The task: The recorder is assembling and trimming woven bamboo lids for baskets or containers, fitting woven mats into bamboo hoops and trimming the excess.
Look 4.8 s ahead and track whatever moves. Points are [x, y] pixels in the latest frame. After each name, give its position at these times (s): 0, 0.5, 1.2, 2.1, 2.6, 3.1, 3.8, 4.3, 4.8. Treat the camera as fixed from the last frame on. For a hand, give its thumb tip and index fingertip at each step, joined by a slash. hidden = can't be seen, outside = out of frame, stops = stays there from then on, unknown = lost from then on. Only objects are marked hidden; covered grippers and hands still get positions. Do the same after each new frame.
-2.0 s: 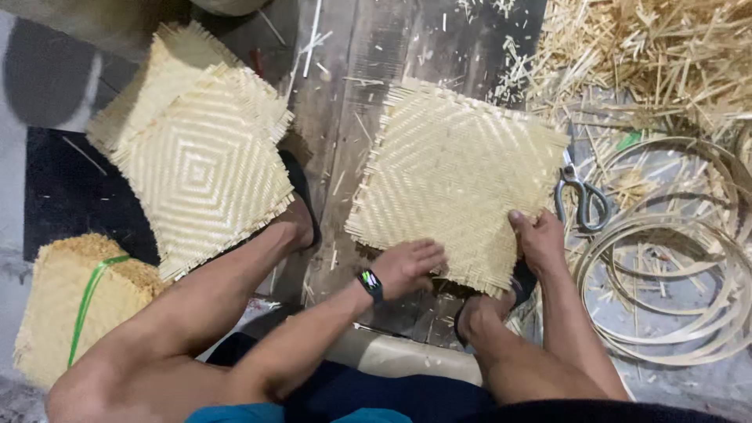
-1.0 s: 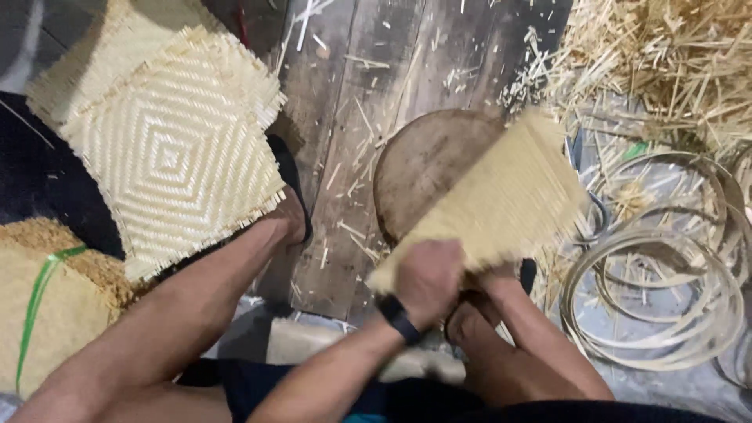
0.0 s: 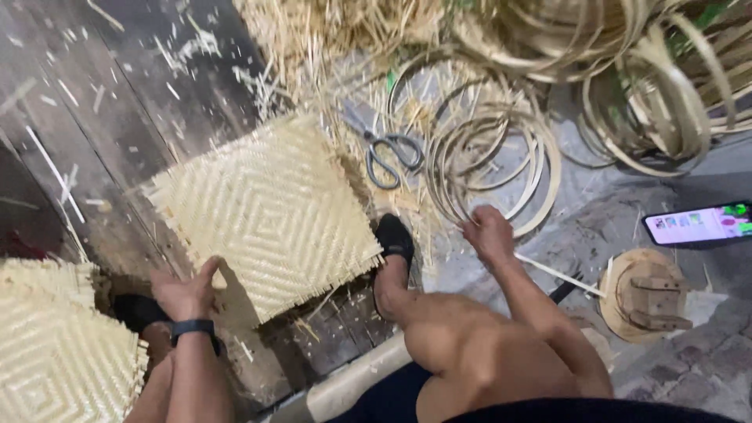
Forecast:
bamboo hoop: [493, 174] [440, 103] [330, 275] [333, 311] [404, 362] [343, 305] [263, 222] [254, 190] [271, 206]
left hand: [212, 260]/[158, 264] [161, 169]/[209, 159] [191, 253]/[201, 283] [230, 238]/[271, 247] [279, 270]/[307, 327] [219, 256]/[272, 270] [104, 231]/[130, 249] [161, 245]/[166, 235] [201, 251]/[191, 245]
right hand: [466, 225]/[475, 223] [467, 248]/[462, 232] [362, 150]/[387, 173] [305, 273]/[285, 202] [310, 323]/[343, 282] [331, 211]/[339, 173] [354, 162]/[337, 135] [327, 163]/[326, 137] [331, 167]/[336, 160]

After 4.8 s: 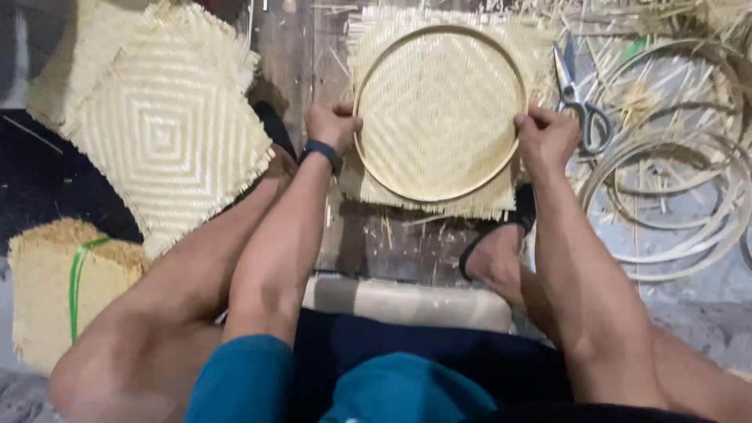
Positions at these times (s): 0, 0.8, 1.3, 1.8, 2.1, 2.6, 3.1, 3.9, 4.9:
woven bamboo mat: [441, 115] [441, 115] [452, 92] [437, 132] [422, 168] [438, 93] [434, 113] [450, 112] [411, 108]
bamboo hoop: [439, 114] [444, 108] [457, 102] [439, 134] [424, 170] [438, 91] [434, 116] [450, 118] [411, 109]
round wooden mold: hidden hidden hidden hidden hidden hidden hidden [455, 112] [412, 106]
metal scissors: [573, 103] [573, 103] [573, 103] [573, 103] [573, 103] [573, 103] [573, 103] [573, 103] [532, 139]
left hand: [358, 118]/[353, 107] [364, 115]/[359, 105] [454, 12]/outside [450, 20]/[440, 39] [426, 52]/[418, 50] [395, 0]/[398, 7] [340, 70]/[342, 79] [319, 46]/[363, 61] [470, 101]/[409, 83]
right hand: [525, 108]/[533, 105] [524, 109]/[527, 106] [396, 180]/[407, 132] [472, 33]/[476, 39] [486, 75]/[498, 74] [523, 11]/[514, 41] [672, 83]/[683, 99] [576, 89]/[532, 91] [518, 155]/[540, 154]

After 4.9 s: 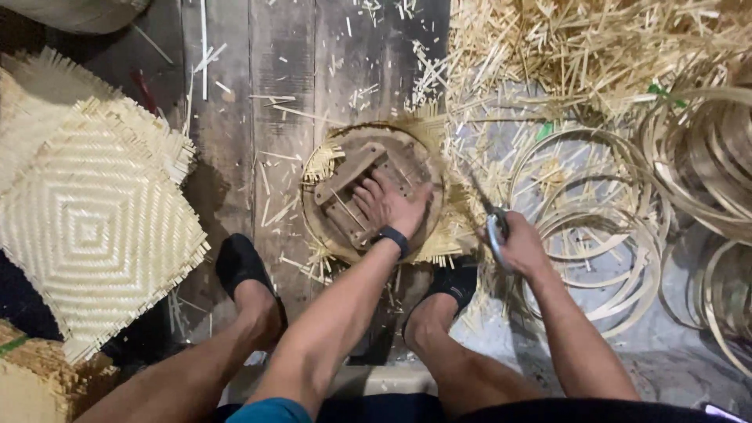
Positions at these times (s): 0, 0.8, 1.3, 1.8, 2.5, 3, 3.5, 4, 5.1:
woven bamboo mat: [374, 192] [381, 196] [387, 207] [387, 208] [390, 210] [388, 207] [385, 207] [389, 210] [396, 210]
bamboo hoop: [374, 193] [381, 194] [387, 203] [387, 206] [390, 210] [387, 207] [385, 207] [389, 210] [396, 210]
round wooden mold: [374, 192] [381, 194] [386, 201] [385, 206] [385, 210] [384, 207] [381, 207] [385, 211] [391, 210]
metal scissors: [491, 214] [476, 197] [474, 195] [484, 187] [470, 182] [471, 191] [473, 190] [464, 183] [465, 181]
left hand: [428, 186]/[370, 169] [424, 222]/[395, 175] [418, 248]/[404, 190] [396, 259]/[406, 203] [436, 213]/[390, 167] [428, 235]/[406, 175] [415, 241]/[411, 180] [394, 267]/[427, 211] [403, 268]/[411, 217]
right hand: [479, 232]/[501, 227] [474, 207]/[494, 197] [474, 205]/[497, 215] [474, 200]/[492, 191] [464, 203]/[493, 187] [469, 209]/[491, 192] [472, 196]/[497, 201] [461, 190]/[491, 189] [465, 187]/[488, 179]

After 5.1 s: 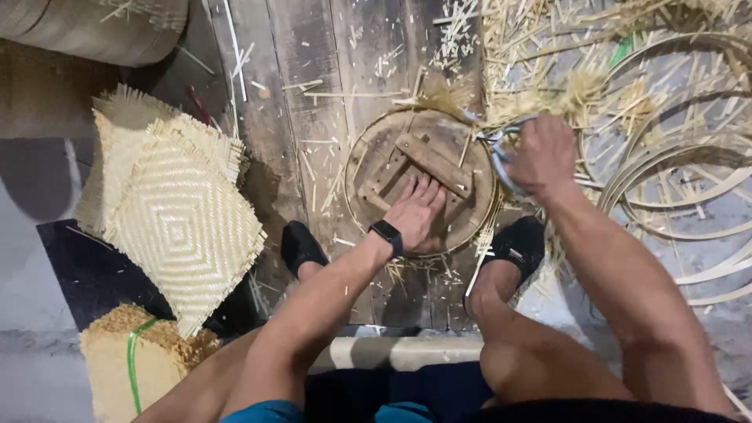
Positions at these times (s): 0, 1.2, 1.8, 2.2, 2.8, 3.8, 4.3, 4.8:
woven bamboo mat: [421, 182] [425, 194] [429, 196] [420, 192] [422, 173] [379, 159] outside hidden
bamboo hoop: [421, 182] [425, 194] [429, 196] [420, 192] [422, 173] [378, 158] outside hidden
round wooden mold: [421, 182] [422, 199] [422, 199] [417, 195] [424, 172] [484, 204] [517, 190] [442, 185]
metal scissors: [493, 141] [580, 102] [581, 108] stops
left hand: [436, 243]/[441, 188] [440, 144]/[424, 98] [453, 129]/[446, 127] [376, 134]/[371, 138] [371, 221]/[367, 219] [320, 208]/[332, 195] [359, 109]/[363, 96] [250, 254]/[228, 227]
right hand: [502, 147]/[530, 133] [548, 149]/[604, 116] [486, 195]/[489, 195] [484, 208]/[491, 206] [495, 188]/[497, 186] [540, 221]/[510, 209] [573, 225]/[555, 205] [532, 174]/[499, 155]

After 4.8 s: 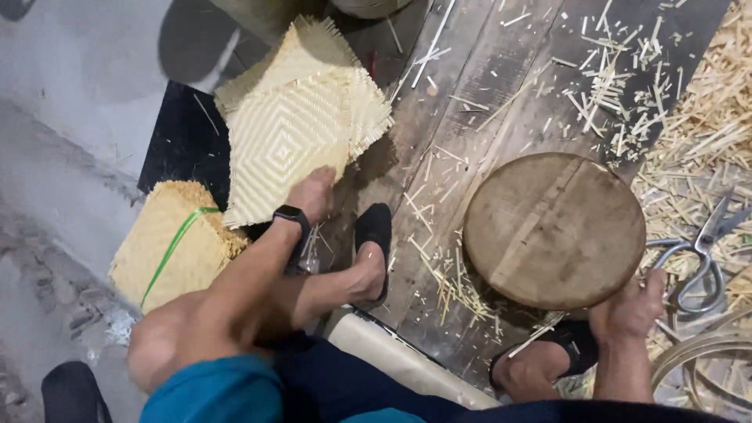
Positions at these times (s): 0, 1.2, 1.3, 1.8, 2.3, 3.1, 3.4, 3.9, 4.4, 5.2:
woven bamboo mat: [283, 150] [507, 212] [512, 215] [526, 202] [533, 190] [568, 194] [566, 198] [542, 210] [525, 210] [525, 210]
woven bamboo mat: hidden [365, 94] [308, 68] [304, 145] stops
bamboo hoop: hidden [729, 368] [729, 368] [729, 368] [729, 368] [729, 368] [729, 368] [729, 368] outside [582, 261]
round wooden mold: [553, 230] hidden hidden hidden hidden [510, 179] [510, 179] hidden hidden hidden
left hand: [329, 193]/[326, 160] [320, 73]/[311, 78] [246, 60]/[241, 67] [440, 183]/[417, 180] [454, 188]/[441, 186] [493, 224]/[494, 217] [488, 226]/[490, 222] [452, 195]/[437, 183] [441, 192]/[415, 150] [482, 148]/[502, 163]
right hand: [646, 264]/[614, 233] [565, 247]/[570, 245] [575, 249]/[578, 251] [589, 245]/[598, 247] [506, 237]/[526, 204] [509, 232]/[531, 199] [507, 233]/[522, 202] [614, 262]/[656, 246] outside outside

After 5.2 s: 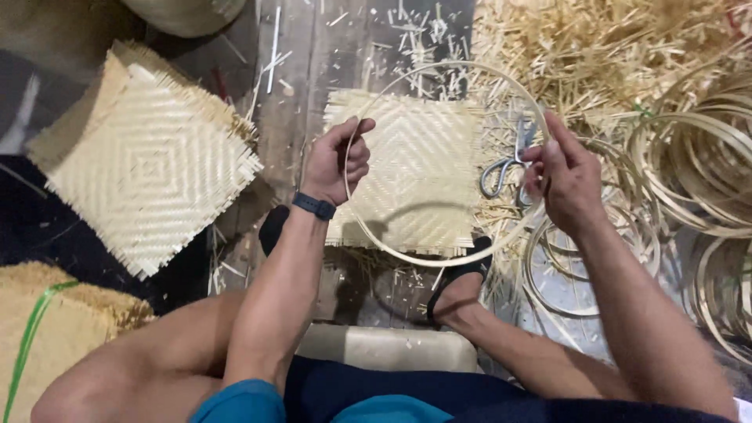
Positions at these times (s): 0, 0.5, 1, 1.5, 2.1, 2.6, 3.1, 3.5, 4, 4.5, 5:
woven bamboo mat: [402, 173] [402, 173] [402, 173] [402, 173] [402, 173] [402, 173] [400, 185] [404, 191] [392, 174] [395, 171] [382, 176]
bamboo hoop: [447, 163] [424, 150] [412, 151] [395, 161] [395, 169] [395, 178] [403, 197] [404, 193] [392, 176] [395, 173] [383, 177]
left hand: [346, 115]/[367, 124] [332, 109]/[333, 133] [331, 130]/[327, 131] [326, 159]/[319, 155] [328, 169]/[322, 164] [339, 157]/[325, 136] [392, 109]/[382, 102] [397, 127]/[390, 134] [357, 107]/[349, 131] [308, 144]/[310, 153] [304, 157]/[318, 154]
right hand: [548, 143]/[545, 115] [523, 138]/[518, 114] [486, 157]/[490, 140] [459, 154]/[460, 143] [459, 162]/[463, 160] [443, 179]/[454, 165] [388, 206]/[391, 190] [422, 116]/[426, 126] [439, 131]/[440, 137] [544, 157]/[550, 177] [467, 167]/[445, 177]

